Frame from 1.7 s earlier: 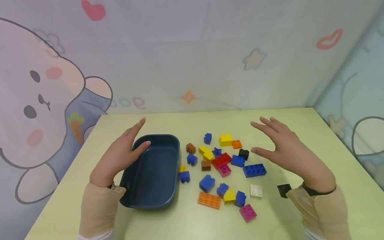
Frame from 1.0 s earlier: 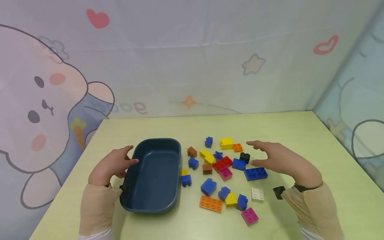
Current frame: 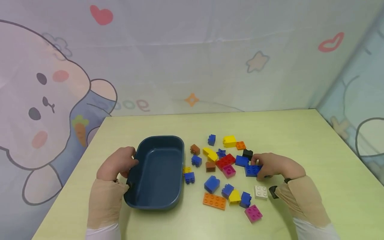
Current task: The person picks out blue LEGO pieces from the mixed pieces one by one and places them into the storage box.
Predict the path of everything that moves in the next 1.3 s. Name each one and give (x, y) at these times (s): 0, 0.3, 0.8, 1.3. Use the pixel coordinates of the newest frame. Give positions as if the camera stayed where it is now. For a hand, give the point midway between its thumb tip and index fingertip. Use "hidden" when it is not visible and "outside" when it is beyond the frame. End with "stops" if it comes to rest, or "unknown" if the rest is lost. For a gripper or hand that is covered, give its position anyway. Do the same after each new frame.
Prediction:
long flat blue LEGO brick: (254, 171) (258, 171) (250, 154) (205, 126)
right hand: (255, 169) (260, 169) (249, 153) (209, 128)

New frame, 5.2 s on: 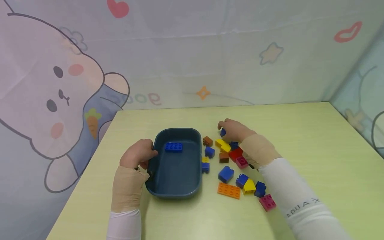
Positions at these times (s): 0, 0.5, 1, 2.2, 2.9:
small narrow blue LEGO brick: (223, 133) (220, 133) (221, 132) (219, 116) (181, 131)
right hand: (224, 133) (222, 134) (223, 133) (218, 118) (182, 135)

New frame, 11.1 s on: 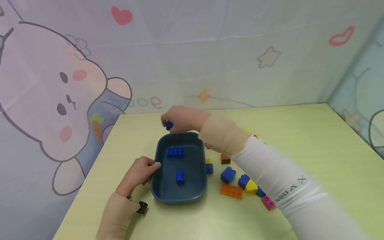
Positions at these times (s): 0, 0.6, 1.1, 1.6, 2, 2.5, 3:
small blue LEGO brick: (169, 125) (164, 147) hidden hidden hidden (172, 160) (172, 160)
right hand: (175, 128) (171, 147) (178, 157) (179, 160) (178, 161) (178, 158) (185, 147)

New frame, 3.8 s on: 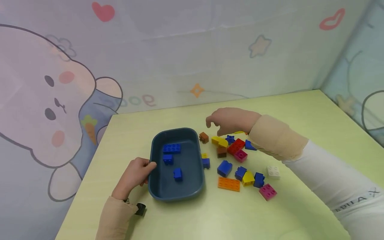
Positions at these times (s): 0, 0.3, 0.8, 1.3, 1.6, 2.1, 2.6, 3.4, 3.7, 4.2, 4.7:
large square blue LEGO brick: (225, 169) (225, 169) (225, 169) (224, 170) (223, 171) (223, 171) (223, 171) (225, 151) (224, 147) (209, 145) (178, 147)
right hand: (217, 132) (222, 135) (224, 154) (226, 170) (224, 169) (224, 169) (224, 169) (227, 151) (226, 147) (211, 145) (185, 147)

